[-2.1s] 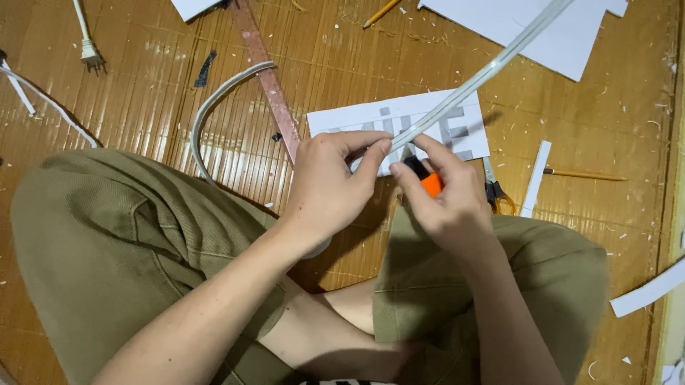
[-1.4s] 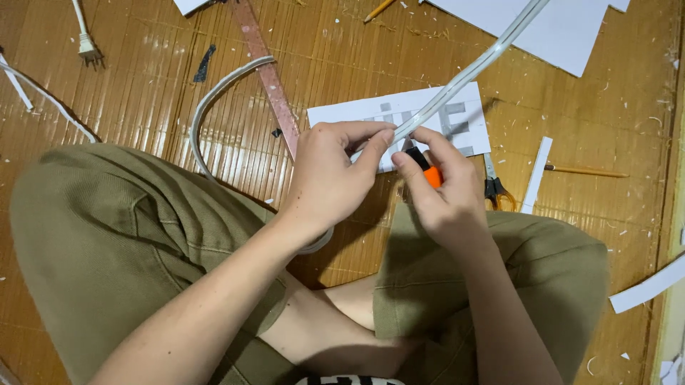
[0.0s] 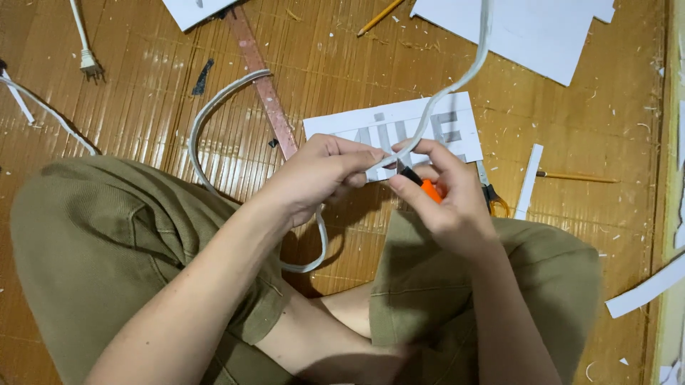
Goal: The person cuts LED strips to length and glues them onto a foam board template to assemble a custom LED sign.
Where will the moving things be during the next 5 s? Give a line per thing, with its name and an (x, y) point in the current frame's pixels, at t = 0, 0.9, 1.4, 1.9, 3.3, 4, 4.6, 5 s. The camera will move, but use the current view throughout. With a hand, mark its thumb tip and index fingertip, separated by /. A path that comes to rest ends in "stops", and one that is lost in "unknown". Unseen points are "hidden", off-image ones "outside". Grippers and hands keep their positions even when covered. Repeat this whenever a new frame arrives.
orange utility knife: (431, 192) (455, 211) (432, 212) (443, 186) (426, 191) (426, 189) (420, 185) (427, 188)
left hand: (371, 159)/(386, 161) (375, 165)/(388, 174) (393, 172)/(400, 154) (379, 170)/(395, 150) (372, 168)/(381, 158) stops
right hand: (398, 181)/(396, 148) (464, 157)/(419, 126) (430, 143)/(407, 143) (409, 166)/(431, 123) (394, 180)/(399, 151) (394, 178)/(402, 150) (393, 169)/(397, 154) (399, 174)/(402, 142)

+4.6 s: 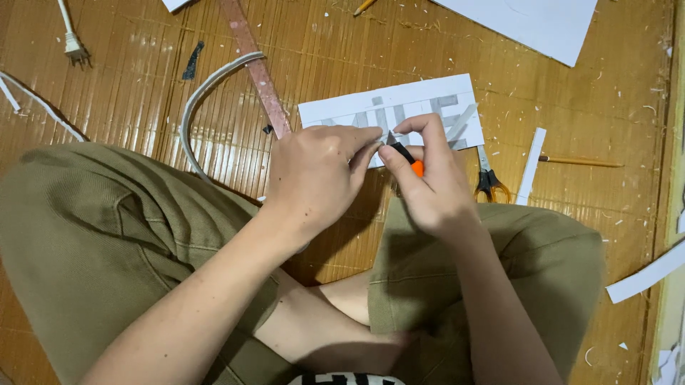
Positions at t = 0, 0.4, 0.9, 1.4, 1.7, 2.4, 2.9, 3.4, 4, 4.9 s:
right hand: (391, 151)/(395, 136) (396, 157)/(400, 123) (392, 156)/(395, 128) (396, 157)/(397, 130) (394, 155)/(396, 132) (397, 145)/(397, 135) (396, 161)/(403, 112) (392, 153)/(395, 136) (394, 152)/(395, 130) (403, 149)/(407, 115)

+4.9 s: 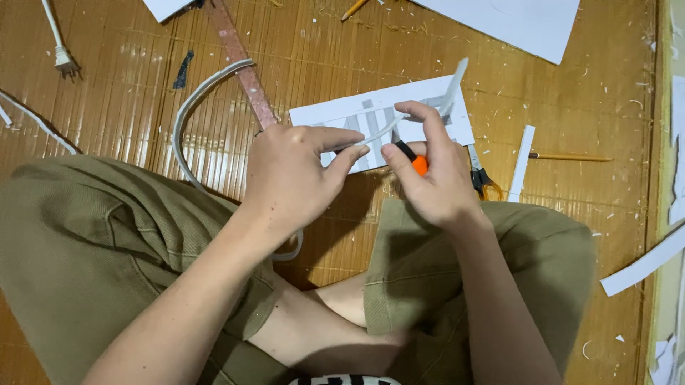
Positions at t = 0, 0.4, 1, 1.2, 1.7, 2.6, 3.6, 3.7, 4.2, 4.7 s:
white LED strip: (374, 137) (377, 138) (380, 140) (378, 144) (378, 144) (380, 144) (382, 140) (379, 135) (397, 142) (410, 150)
orange utility knife: (421, 166) (426, 167) (426, 165) (425, 169) (427, 166) (425, 165) (465, 179) (453, 195) (443, 172) (430, 175)
left hand: (346, 145)/(356, 138) (352, 148)/(363, 137) (351, 149)/(362, 139) (351, 150)/(361, 140) (351, 151)/(361, 141) (353, 149)/(363, 139) (366, 156)/(371, 150) (361, 145)/(366, 137) (376, 153)/(377, 138) (393, 158)/(413, 153)
right hand: (391, 150)/(395, 115) (400, 147)/(404, 112) (396, 145)/(403, 121) (395, 150)/(402, 124) (397, 142)/(399, 126) (399, 140)/(401, 133) (467, 117)/(459, 100) (461, 131)/(469, 87) (425, 133)/(422, 117) (412, 157)/(403, 149)

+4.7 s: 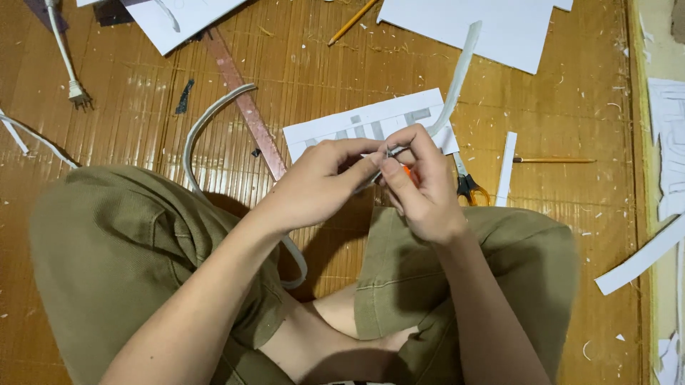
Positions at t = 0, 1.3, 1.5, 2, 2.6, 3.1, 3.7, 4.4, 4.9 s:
white LED strip: (387, 153) (378, 140) (371, 140) (350, 161) (347, 163) (345, 165) (343, 163) (342, 161) (345, 157)
orange utility knife: (408, 173) (408, 175) (401, 177) (387, 189) (387, 188) (383, 189) (383, 188) (380, 185) (384, 183)
left hand: (372, 160)/(391, 156) (360, 147)/(375, 139) (354, 148)/(361, 146) (331, 159)/(326, 165) (334, 156)/(330, 166) (332, 155)/(327, 165) (334, 156)/(325, 165) (336, 155)/(322, 163) (340, 149)/(332, 154)
right hand: (390, 159)/(382, 154) (380, 157)/(377, 127) (369, 164)/(365, 139) (367, 181)/(358, 157) (363, 178)/(349, 165) (361, 181)/(347, 171) (355, 182)/(342, 165) (354, 173)/(347, 169) (358, 172)/(350, 160)

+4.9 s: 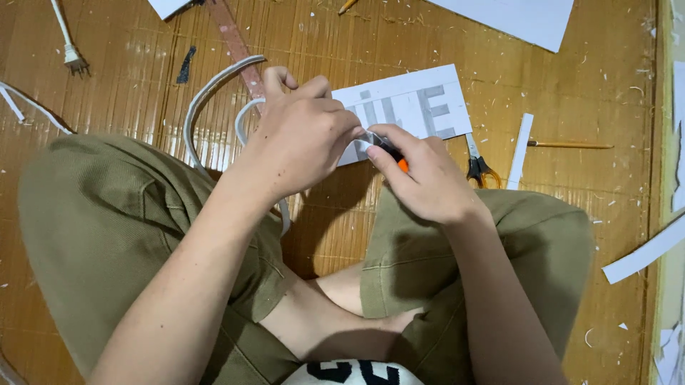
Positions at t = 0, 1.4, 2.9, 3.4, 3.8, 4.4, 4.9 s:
white LED strip: (363, 135) (368, 82) (402, 105) (385, 113) (391, 118) (389, 122) (412, 148)
orange utility knife: (404, 166) (465, 205) (444, 137) (486, 127) (447, 146) (439, 153) (504, 194)
left hand: (358, 126)/(349, 131) (353, 99)/(366, 80) (372, 125)/(379, 122) (364, 123)/(370, 123) (369, 123)/(380, 128) (368, 125)/(377, 132) (376, 145)/(381, 154)
right hand: (376, 152)/(368, 139) (440, 121)/(426, 99) (398, 132)/(392, 91) (429, 111)/(442, 76) (396, 136)/(436, 66) (394, 144)/(409, 97) (445, 130)/(436, 98)

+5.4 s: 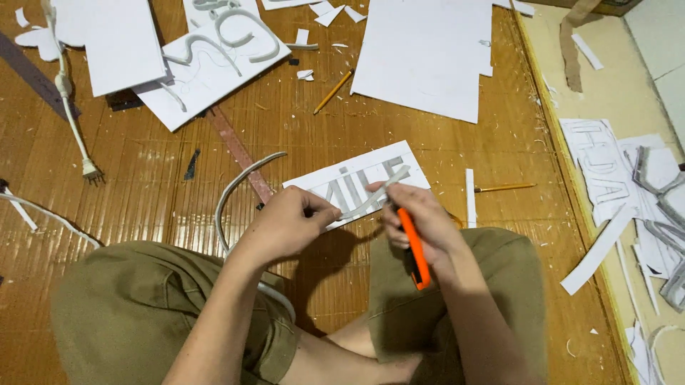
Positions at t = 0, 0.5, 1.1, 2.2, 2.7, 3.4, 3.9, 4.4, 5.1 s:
white LED strip: (347, 215) (358, 212) (338, 216) (262, 189) stops
orange utility knife: (413, 246) (419, 258) (413, 243) (476, 216) (471, 206) stops
white foam board lettered MILE: (356, 186) (356, 186) (356, 186) (345, 194) (280, 50) (280, 57) (393, 144) (373, 152) (352, 157)
left hand: (325, 220)/(331, 223) (328, 216)/(333, 216) (314, 210)/(318, 213) (304, 225)/(297, 201) (273, 119)/(262, 119) (263, 112)/(264, 111) (277, 135)/(291, 131) (382, 254)/(406, 238) (277, 156)/(267, 146)
right hand: (391, 187)/(374, 187) (374, 204)/(362, 184) (392, 180)/(385, 186) (471, 167)/(477, 169) (460, 169)/(468, 174) (469, 161)/(455, 189) (413, 165)/(410, 156) (398, 178)/(389, 170) (353, 190)/(352, 202)

